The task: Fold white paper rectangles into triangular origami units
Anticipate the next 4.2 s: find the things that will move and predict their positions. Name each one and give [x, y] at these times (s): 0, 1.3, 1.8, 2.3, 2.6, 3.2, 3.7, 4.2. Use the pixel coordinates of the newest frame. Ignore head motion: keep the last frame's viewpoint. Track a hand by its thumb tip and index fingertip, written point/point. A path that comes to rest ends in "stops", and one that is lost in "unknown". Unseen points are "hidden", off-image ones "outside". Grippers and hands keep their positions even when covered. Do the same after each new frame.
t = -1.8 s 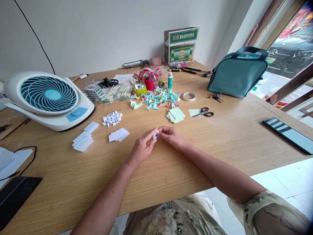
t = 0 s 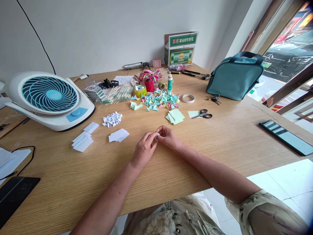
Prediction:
left hand: [155, 141]/[160, 134] [155, 138]/[153, 132] [154, 139]/[155, 131] [154, 140]/[156, 131] [154, 140]/[156, 131] [155, 140]/[157, 132] [156, 140]/[157, 131] [155, 136]/[156, 135]

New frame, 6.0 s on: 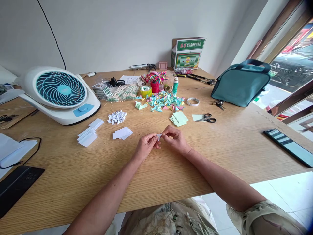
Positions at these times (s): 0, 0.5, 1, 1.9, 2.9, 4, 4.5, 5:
left hand: [160, 137]/[161, 139] [161, 138]/[161, 140] [162, 138]/[161, 142] [160, 137]/[158, 133] [156, 136]/[156, 134] [154, 136]/[157, 133] [153, 137]/[155, 136] [156, 137]/[157, 137]
right hand: [162, 135]/[163, 138] [164, 136]/[165, 140] [160, 137]/[161, 137] [159, 135]/[163, 137] [156, 140]/[156, 137] [157, 140]/[157, 137] [157, 142]/[155, 139] [159, 136]/[160, 134]

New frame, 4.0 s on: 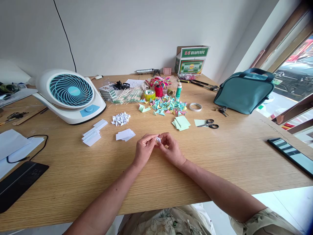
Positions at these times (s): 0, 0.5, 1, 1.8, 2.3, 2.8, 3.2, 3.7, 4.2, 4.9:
left hand: [156, 139]/[159, 136] [156, 139]/[157, 138] [158, 140]/[159, 140] [157, 140]/[160, 142] [158, 142]/[160, 144] [157, 141]/[161, 141] [159, 141]/[160, 141] [162, 142]/[158, 146] [160, 139]/[159, 141] [159, 140]/[158, 143]

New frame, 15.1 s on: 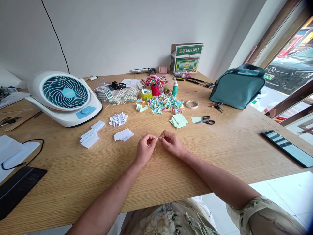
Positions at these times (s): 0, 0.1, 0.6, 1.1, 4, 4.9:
folded white paper piece: [158, 138] [158, 138] [159, 138] [132, 124] hidden hidden
white paper rectangle: [123, 134] [123, 134] [123, 134] [123, 134] [124, 132] [142, 131]
left hand: [158, 139]/[156, 141] [158, 139]/[157, 141] [157, 138]/[155, 141] [131, 125]/[130, 128] [124, 131]/[123, 131] [142, 134]/[141, 137]
right hand: [159, 138]/[162, 142] [160, 137]/[162, 142] [158, 138]/[162, 142] [158, 139]/[158, 142] [173, 191]/[164, 184] [148, 132]/[150, 134]

